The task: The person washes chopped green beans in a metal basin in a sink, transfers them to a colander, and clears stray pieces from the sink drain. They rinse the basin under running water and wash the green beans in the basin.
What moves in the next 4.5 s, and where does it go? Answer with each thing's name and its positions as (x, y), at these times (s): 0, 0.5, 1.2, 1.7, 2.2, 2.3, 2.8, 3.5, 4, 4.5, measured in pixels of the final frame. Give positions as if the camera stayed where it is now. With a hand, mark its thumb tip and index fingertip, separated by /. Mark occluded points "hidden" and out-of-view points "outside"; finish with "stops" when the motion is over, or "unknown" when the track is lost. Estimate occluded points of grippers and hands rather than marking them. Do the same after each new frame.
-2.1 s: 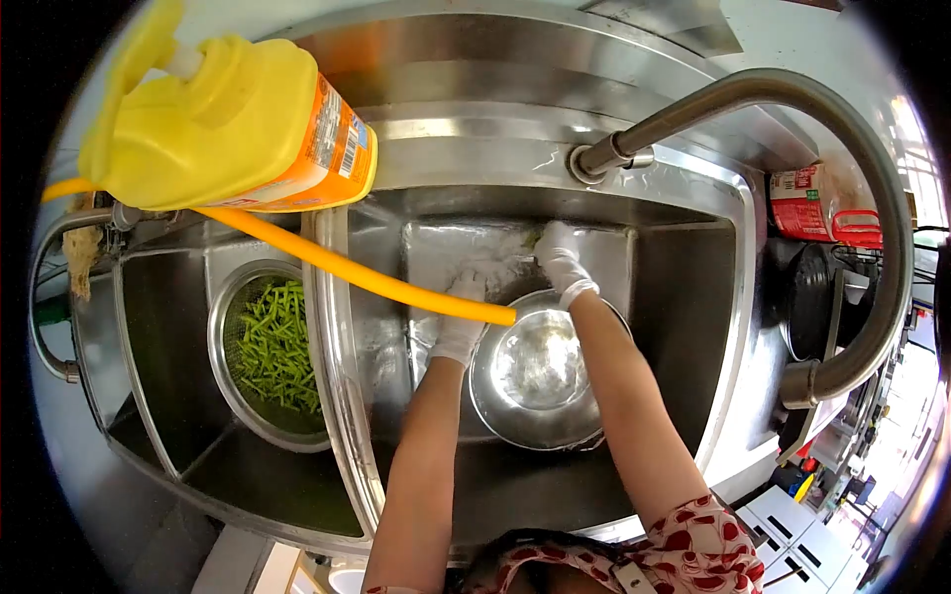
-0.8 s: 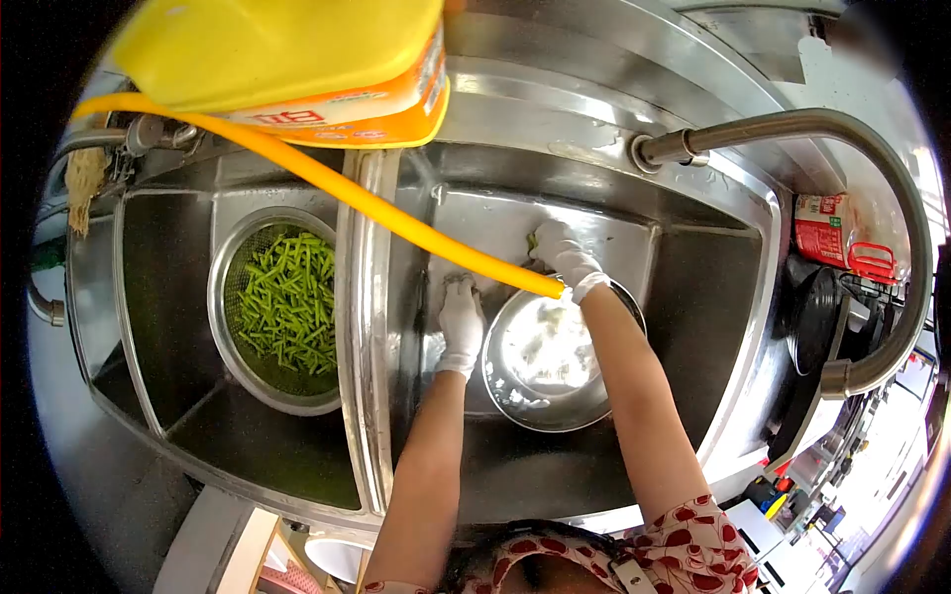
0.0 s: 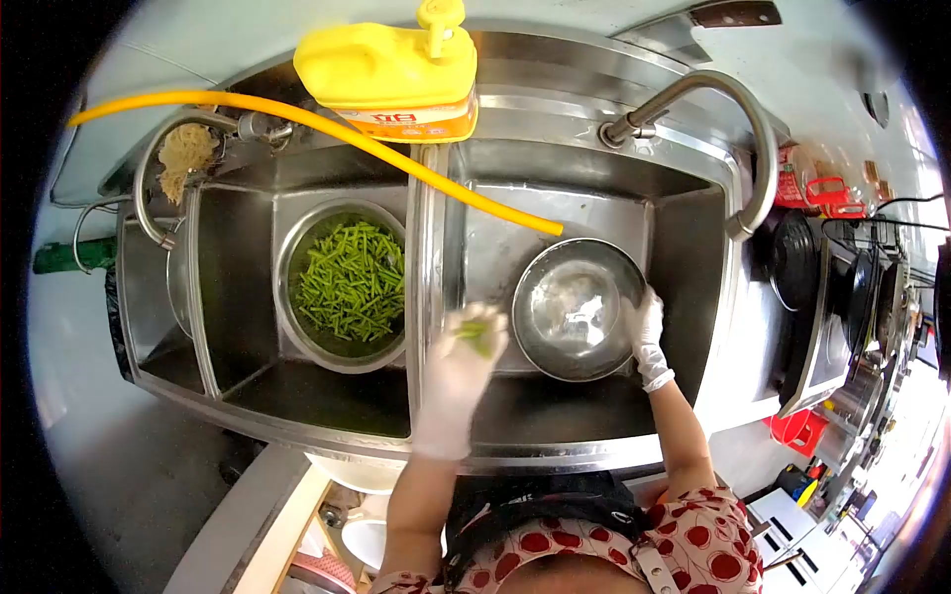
stainless steel basin: (580, 309) (578, 310) (588, 328) (593, 328) (590, 311) (589, 308) (595, 286) (645, 336) (581, 319) (496, 335)
left hand: (455, 316)/(472, 313) (477, 322)/(479, 304) (520, 288)/(521, 281) (528, 291)/(525, 287) (510, 297)/(514, 306) (515, 305)/(514, 306) (532, 331)/(534, 329) (614, 383)/(614, 390) (539, 399)/(546, 395) (468, 441)/(437, 410)
right hand: (622, 293)/(639, 285) (616, 376)/(623, 365) (621, 381)/(622, 375) (620, 363)/(620, 361) (628, 353)/(628, 351) (630, 351)/(628, 348) (654, 305)/(649, 315) (640, 278)/(648, 273) (678, 338)/(671, 340) (629, 325)/(630, 326)

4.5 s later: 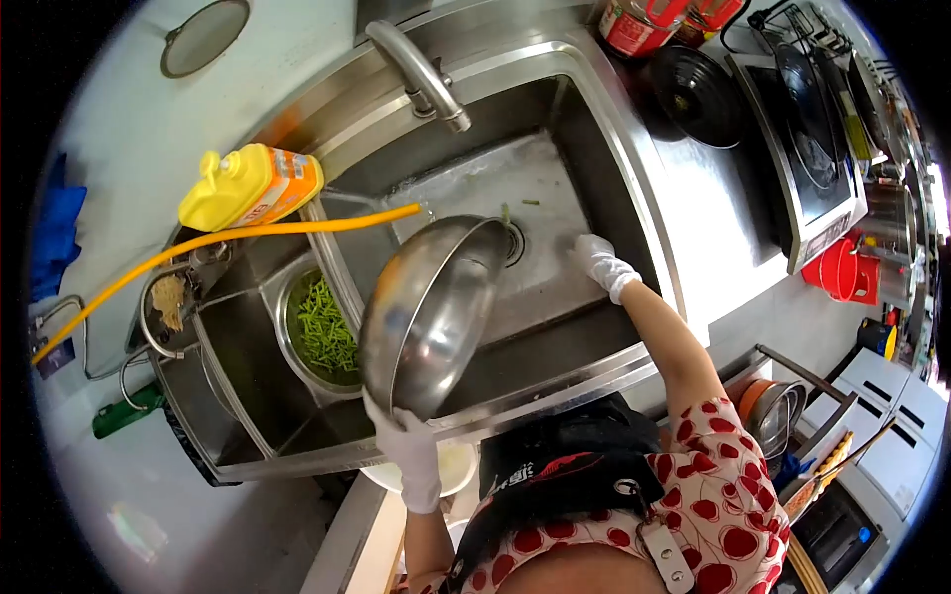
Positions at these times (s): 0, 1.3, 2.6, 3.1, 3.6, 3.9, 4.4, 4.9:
stainless steel basin: (434, 315) (324, 354) (239, 415) (252, 390) (262, 395) (267, 389) stops
small clump of green bean scraps: hidden (499, 243) (481, 247) (496, 246) (486, 177) (497, 196) (466, 214) (491, 237)
left hand: (398, 408)/(368, 391) (354, 438)/(347, 439) (293, 486)/(298, 479) (300, 460)/(305, 457) (312, 464)/(310, 462) stops
right hand: (572, 249)/(577, 250) (518, 283)/(514, 281) (474, 254)/(477, 242) (491, 258)/(506, 249) (476, 181)/(477, 168) (491, 196)/(488, 193) (450, 218)/(457, 217) (478, 238)/(488, 233)

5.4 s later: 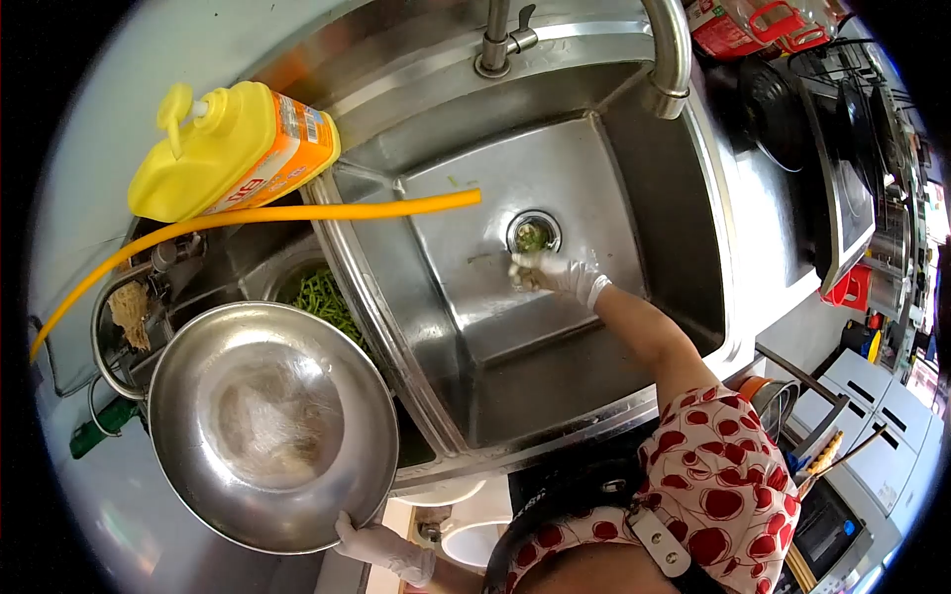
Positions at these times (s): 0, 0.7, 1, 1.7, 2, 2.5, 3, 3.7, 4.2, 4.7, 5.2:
stainless steel basin: (273, 428) (276, 443) (252, 471) (258, 461) (257, 458) (261, 453) (260, 444) (261, 443) (255, 456) (372, 390) (568, 283)
curved steel faucet spout: (667, 30) (667, 30) (667, 30) (667, 30) (667, 30) (667, 30) (667, 30) (667, 30) (667, 30) outside outside
small clump of green bean scraps: (528, 275) (451, 257) (387, 347) hidden hidden hidden hidden hidden hidden hidden hidden
left hand: (336, 514)/(336, 509) (337, 525)/(340, 516) (328, 545)/(332, 534) (331, 539)/(337, 530) (340, 535)/(332, 531) (334, 529)/(329, 521) (329, 525)/(330, 514) (328, 523)/(328, 515) (328, 537)/(326, 533) (385, 514)/(370, 495) (501, 387)/(509, 385)
right hand: (515, 260)/(514, 271) (443, 259)/(441, 255) (374, 348)/(363, 331) (559, 228)/(556, 227) (542, 244)/(533, 232) (548, 244)/(545, 239) (549, 236)/(543, 236) (552, 212)/(541, 207) (544, 223)/(544, 213) (616, 103)/(617, 58) (560, 43)/(550, 45)

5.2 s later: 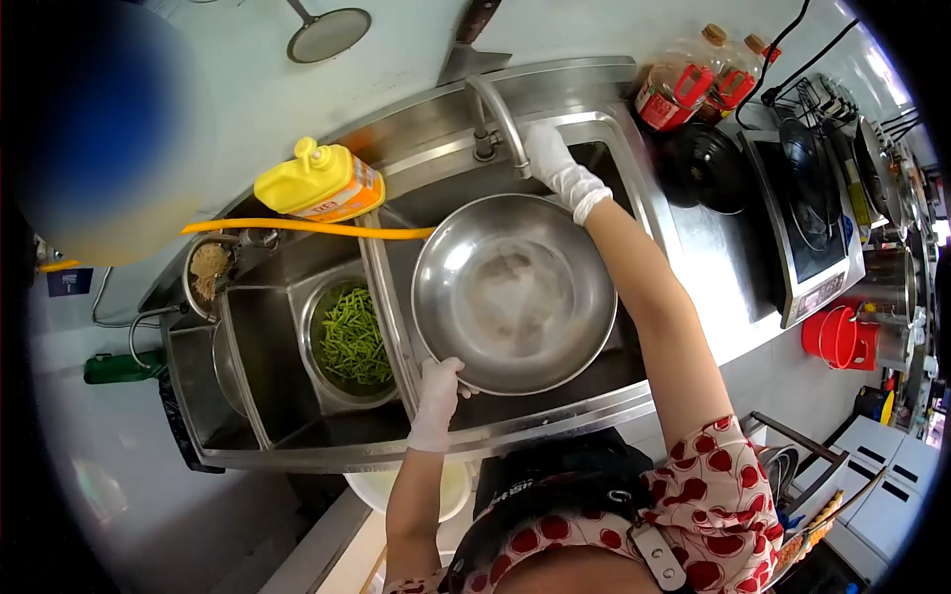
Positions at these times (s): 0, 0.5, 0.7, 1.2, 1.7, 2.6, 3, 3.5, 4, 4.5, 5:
stainless steel basin: (514, 294) (573, 317) (574, 305) (517, 294) (574, 274) (587, 287) (582, 288) (534, 291) hidden hidden hidden
metal colander of green beans: (351, 339) (351, 339) (351, 339) (351, 339) (351, 339) (348, 331) (323, 364) (394, 401) (533, 317) (539, 297) (537, 297)
left hand: (460, 360)/(467, 362) (497, 360)/(502, 366) (509, 357)/(510, 358) (463, 351)/(468, 348) (408, 353)/(404, 341) (355, 384)/(360, 383) (342, 441)/(334, 428) (359, 485)/(355, 479) (492, 374)/(489, 369) (491, 352)/(457, 351) (495, 362)/(488, 355)
right hand: (509, 139)/(508, 140) (564, 250)/(568, 246) (513, 283)/(517, 284) (604, 267)/(616, 258) (646, 275)/(650, 249) (649, 287)/(651, 274) (638, 284)/(640, 277) (587, 302)/(587, 302) (658, 295)/(648, 293) (608, 304)/(609, 304) (588, 242)/(588, 230)

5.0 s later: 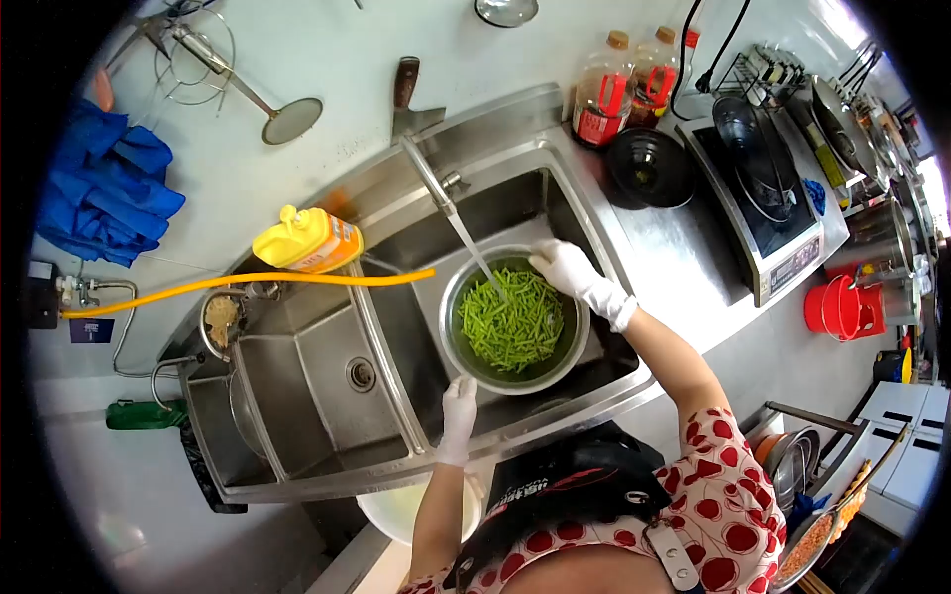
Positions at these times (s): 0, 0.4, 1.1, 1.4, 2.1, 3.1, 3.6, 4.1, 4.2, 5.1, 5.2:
left hand: (472, 380)/(468, 375) (459, 407)/(458, 400) (472, 413)/(470, 407) (475, 412)/(469, 402) (665, 347)/(646, 325) (872, 217)/(868, 212) (855, 248)/(848, 236) (862, 285)/(856, 276) (864, 279)/(857, 269) (787, 423)/(781, 416) (764, 451)/(758, 444)
right hand: (531, 260)/(532, 249) (461, 192)/(446, 176) (441, 165)/(453, 162) (502, 235)/(496, 229) (807, 421)/(807, 410) unknown

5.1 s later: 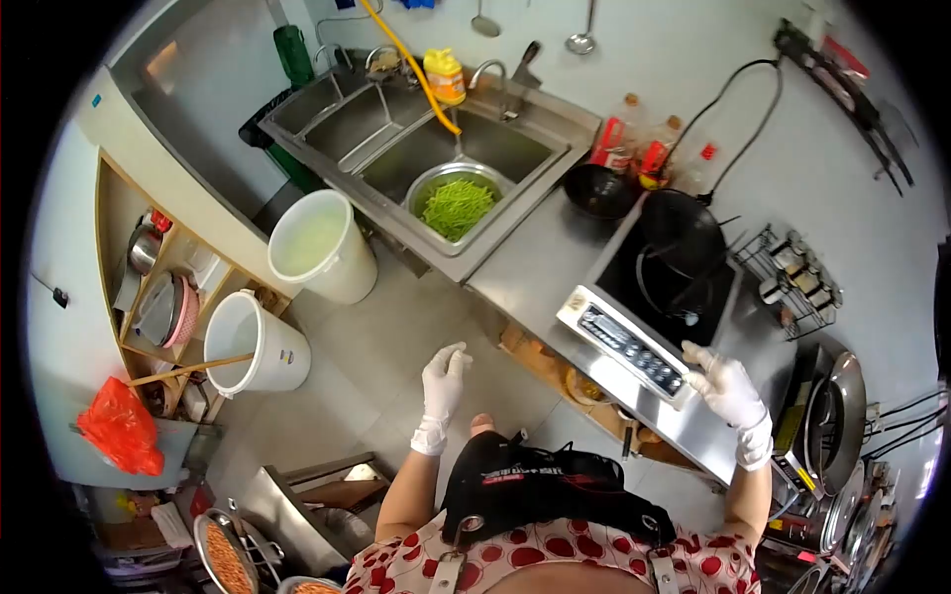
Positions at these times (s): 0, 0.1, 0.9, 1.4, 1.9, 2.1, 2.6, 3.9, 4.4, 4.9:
metal colander of green beans: (459, 205) (459, 205) (450, 190) (457, 199) (456, 171) (456, 171) (460, 199) stops
left hand: (459, 353)/(464, 348) (422, 340)/(428, 337) (349, 195)/(349, 194) (419, 174)/(417, 175) (441, 120)/(444, 126) (442, 131)/(445, 139) (429, 179)/(427, 178) (464, 169)/(467, 180) (464, 180)/(465, 179) (451, 191)/(455, 187)
right hand: (684, 378)/(689, 347) (619, 328)/(619, 298) (443, 199)/(452, 201) (466, 219)/(473, 227) (507, 106)/(516, 97) (506, 111)/(510, 108) (486, 213)/(502, 223) (466, 182)/(482, 190) (484, 195)/(492, 200) (448, 193)/(457, 191)

